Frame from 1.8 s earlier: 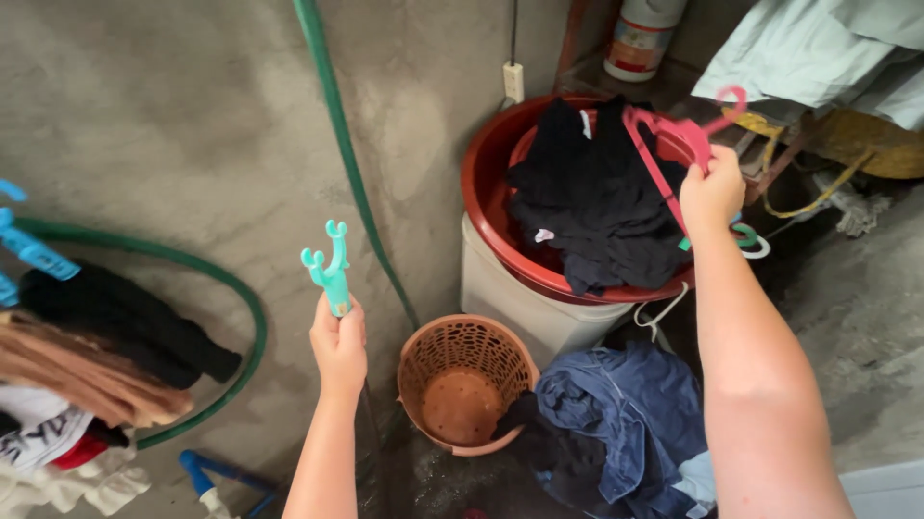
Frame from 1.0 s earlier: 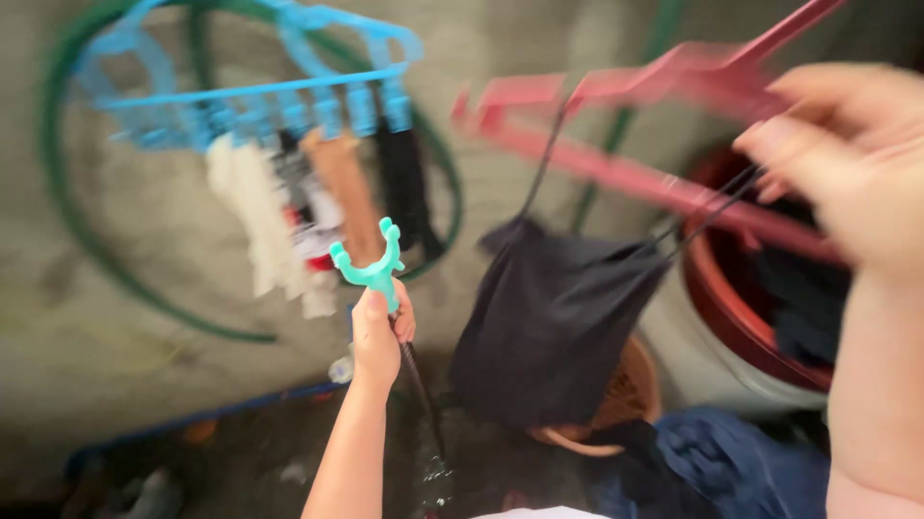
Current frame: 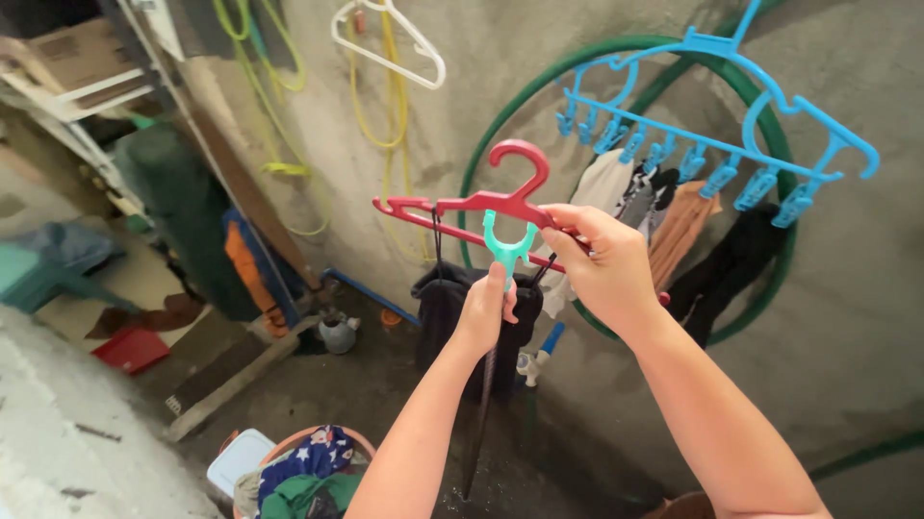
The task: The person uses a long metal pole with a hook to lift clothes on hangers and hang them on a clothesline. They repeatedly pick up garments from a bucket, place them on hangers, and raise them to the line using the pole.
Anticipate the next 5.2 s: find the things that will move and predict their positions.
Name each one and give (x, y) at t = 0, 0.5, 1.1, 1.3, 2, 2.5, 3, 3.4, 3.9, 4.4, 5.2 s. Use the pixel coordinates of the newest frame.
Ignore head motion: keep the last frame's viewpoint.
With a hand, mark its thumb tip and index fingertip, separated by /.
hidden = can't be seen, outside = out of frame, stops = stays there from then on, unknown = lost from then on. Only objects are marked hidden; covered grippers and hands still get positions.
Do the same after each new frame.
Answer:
metal pole with teal hook: (489, 368) (463, 352) (462, 356) (460, 359) (369, 244) (164, 55) outside outside outside outside outside
red plastic hanger: (498, 216) (456, 214) (438, 222) (427, 221) outside hidden hidden hidden hidden hidden hidden
black camisole: (462, 324) (474, 331) (467, 347) (434, 356) (292, 137) outside hidden hidden hidden hidden hidden
left hand: (493, 267)/(510, 298) (456, 253)/(476, 283) (445, 261)/(468, 290) (458, 308)/(466, 316) (340, 158)/(339, 157) (296, 258)/(267, 229) outside outside outside outside outside
right hand: (548, 235)/(544, 208) (506, 226)/(497, 197) (493, 225)/(480, 201) (461, 228)/(463, 194) (405, 349)/(406, 308) (169, 81)/(157, 29) (122, 177)/(103, 152) outside outside outside outside

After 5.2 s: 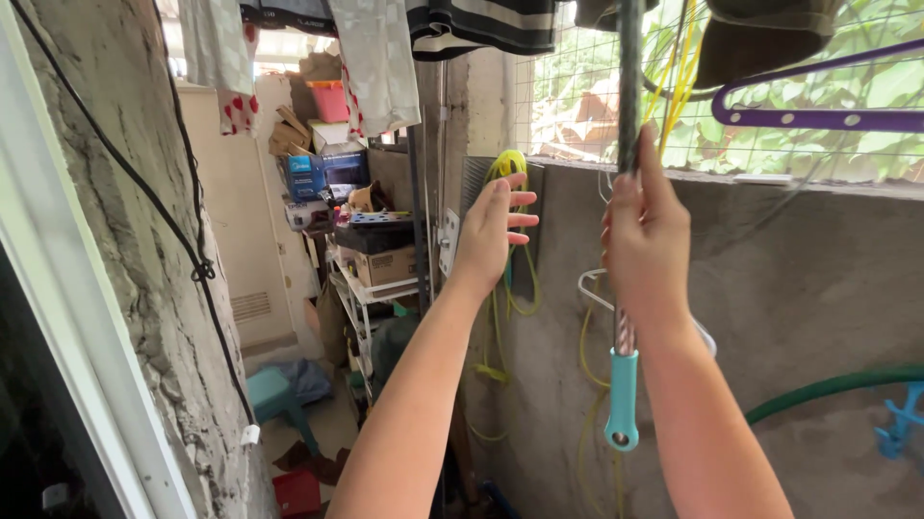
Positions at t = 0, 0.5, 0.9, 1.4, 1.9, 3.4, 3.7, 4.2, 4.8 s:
metal pole with teal hook: (628, 159) (631, 113) (593, 102) (567, 154) (762, 129) (625, 119) (672, 105) (632, 86) (594, 162)
left hand: (499, 182)/(522, 175) (505, 182)/(529, 178) (484, 188)/(506, 184) (486, 175)/(506, 170) (652, 148)/(670, 144) (595, 193)/(609, 183) (622, 190)/(657, 190) (615, 193)/(640, 219) (547, 222)/(575, 240)
right hand: (619, 183)/(645, 129) (627, 124)/(640, 77) (589, 98)/(597, 65) (567, 200)/(584, 156) (749, 168)/(788, 105) (621, 163)/(643, 116) (661, 131)/(689, 84) (620, 112)/(653, 66) (583, 187)/(601, 157)

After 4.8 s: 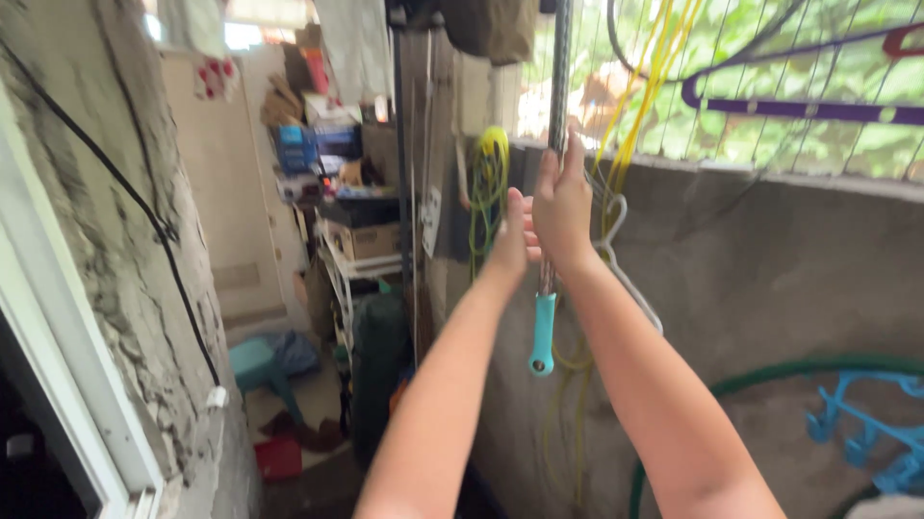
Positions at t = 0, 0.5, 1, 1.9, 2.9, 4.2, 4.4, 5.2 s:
metal pole with teal hook: (556, 137) (508, 359) (683, 498) outside hidden outside outside outside
left hand: (514, 194)/(542, 213) (505, 219)/(519, 221) outside unknown
right hand: (545, 160)/(563, 132) outside (696, 421)/(697, 407) unknown

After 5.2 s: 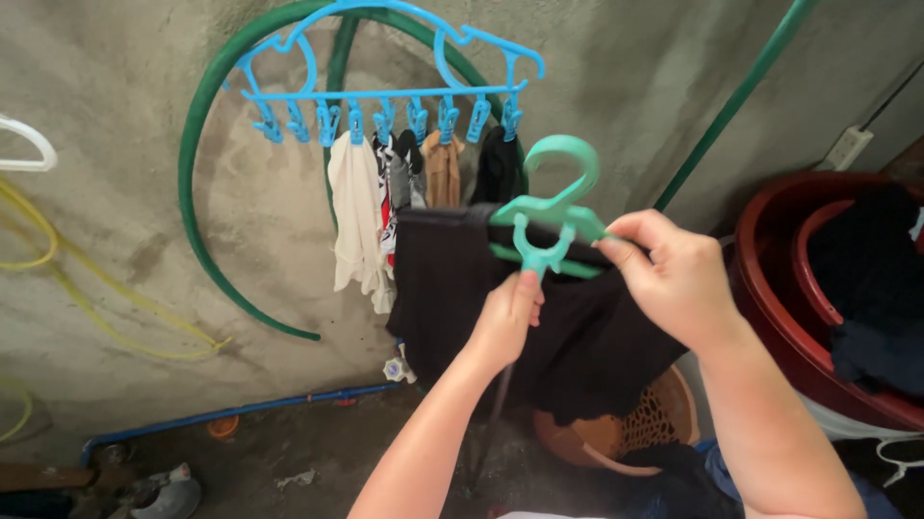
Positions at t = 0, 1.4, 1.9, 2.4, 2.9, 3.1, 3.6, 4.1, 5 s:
metal pole with teal hook: (505, 382) outside outside hidden hidden hidden hidden hidden (247, 270)
black T-shirt: (534, 339) outside hidden hidden hidden hidden hidden hidden hidden
left hand: (530, 270)/(539, 299) outside outside unknown
right hand: (606, 240)/(612, 229) (72, 425)/(70, 431) unknown

